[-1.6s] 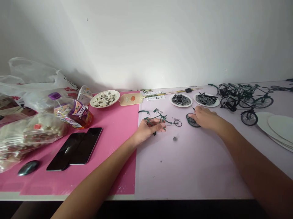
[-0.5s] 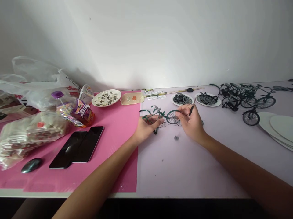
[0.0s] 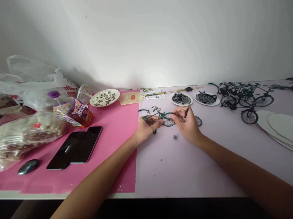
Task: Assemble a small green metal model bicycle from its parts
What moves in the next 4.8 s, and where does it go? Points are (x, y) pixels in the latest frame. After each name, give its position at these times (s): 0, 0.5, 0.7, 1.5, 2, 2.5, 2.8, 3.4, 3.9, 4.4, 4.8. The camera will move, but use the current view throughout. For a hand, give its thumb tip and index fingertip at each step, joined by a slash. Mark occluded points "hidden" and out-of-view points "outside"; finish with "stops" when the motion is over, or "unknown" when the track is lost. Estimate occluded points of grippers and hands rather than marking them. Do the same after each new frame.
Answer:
green model bicycle frame: (157, 116) (157, 117) (157, 117) (153, 114) (146, 110) stops
black spoked model wheel: (169, 120) (169, 120) (169, 120) (165, 116) (157, 111) stops
left hand: (166, 121)/(162, 123) (167, 122)/(163, 124) (167, 122)/(163, 125) (163, 117)/(159, 121) (156, 112)/(151, 116) stops
right hand: (172, 115)/(182, 116) (171, 116)/(182, 117) (171, 117)/(182, 118) (183, 108)/(177, 112) (176, 115)/(175, 116) (173, 116)/(170, 117) (169, 121)/(165, 121) (167, 122)/(164, 122) (168, 120)/(164, 123) (170, 119)/(164, 121) (171, 118)/(165, 120)

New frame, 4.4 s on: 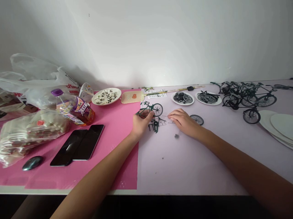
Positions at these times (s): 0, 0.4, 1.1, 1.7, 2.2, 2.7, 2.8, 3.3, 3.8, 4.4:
green model bicycle frame: (146, 109) (146, 110) (147, 110) (147, 110) (150, 112) (151, 112) (150, 112) (151, 112) (152, 113) (155, 114)
black spoked model wheel: (157, 109) (157, 110) (158, 110) (159, 110) (162, 112) (162, 112) (162, 112) (162, 112) (164, 113) (167, 116)
left hand: (156, 111)/(152, 114) (156, 111)/(152, 114) (156, 112)/(153, 116) (157, 110)/(153, 115) (159, 113)/(156, 118) (159, 113)/(157, 118) (159, 113)/(157, 117) (160, 113)/(157, 117) (164, 117)/(159, 118) (167, 120)/(162, 121)
right hand: (171, 118)/(166, 120) (172, 117)/(167, 119) (171, 118)/(169, 121) (166, 120)/(168, 124) (164, 122)/(167, 128) (163, 123)/(167, 129) (163, 123)/(167, 129) (163, 122)/(167, 128) (166, 118)/(168, 122) (173, 112)/(174, 113)

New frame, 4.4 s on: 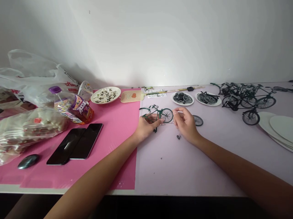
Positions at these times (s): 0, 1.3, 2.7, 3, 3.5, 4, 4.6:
green model bicycle frame: (155, 114) (145, 108) (145, 108) (146, 109) (147, 110) (147, 110) (151, 112)
black spoked model wheel: (167, 116) (157, 108) (157, 109) (158, 110) (159, 111) (159, 111) (162, 113)
left hand: (166, 120)/(161, 120) (156, 112)/(151, 114) (157, 113)/(150, 113) (157, 114)/(152, 114) (159, 115)/(153, 115) (159, 116)/(154, 116) (162, 117)/(157, 117)
right hand: (173, 112)/(173, 114) (170, 116)/(168, 115) (183, 116)/(179, 117) (177, 115)/(175, 119) (175, 117)/(173, 120) (174, 115)/(174, 119) (172, 115)/(170, 118)

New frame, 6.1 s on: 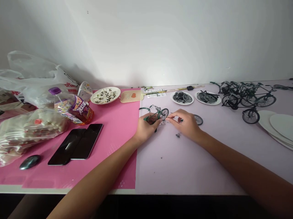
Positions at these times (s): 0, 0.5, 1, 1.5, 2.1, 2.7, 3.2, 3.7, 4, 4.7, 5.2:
right hand: (167, 119)/(169, 120) (170, 115)/(173, 124) (171, 114)/(171, 114) (171, 114)/(171, 114) (171, 114)/(171, 114) (168, 120)/(170, 123) stops

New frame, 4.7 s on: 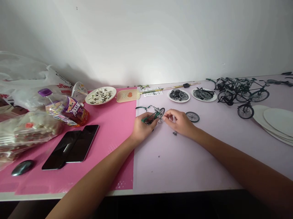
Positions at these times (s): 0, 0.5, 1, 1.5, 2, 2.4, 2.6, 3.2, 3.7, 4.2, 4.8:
green model bicycle frame: (151, 117) (151, 117) (151, 118) (152, 118) (152, 118) (152, 119) (151, 118) (152, 119) (156, 120) (163, 125) (164, 126)
left hand: (159, 119)/(156, 120) (159, 119)/(155, 121) (160, 119)/(156, 120) (159, 120)/(157, 120) (159, 120)/(157, 120) (159, 119)/(157, 119) (158, 119)/(156, 118) (157, 120)/(156, 119) (157, 121)/(160, 118) (159, 122)/(164, 118) (159, 122)/(168, 115)
right hand: (164, 119)/(165, 120) (165, 118)/(166, 121) (164, 117)/(166, 122) (164, 117)/(166, 121) (165, 116)/(168, 123) (164, 117)/(167, 123) (164, 117)/(165, 120) (164, 117)/(164, 119) (165, 114)/(164, 120) (165, 113)/(166, 115) (168, 113)/(166, 115)

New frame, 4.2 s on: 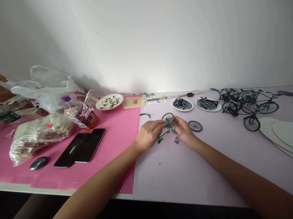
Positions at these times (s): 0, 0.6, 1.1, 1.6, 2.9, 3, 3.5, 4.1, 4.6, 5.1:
green model bicycle frame: (166, 132) (167, 134) (167, 135) (167, 136) (166, 136) (166, 135) (165, 133) (162, 130) stops

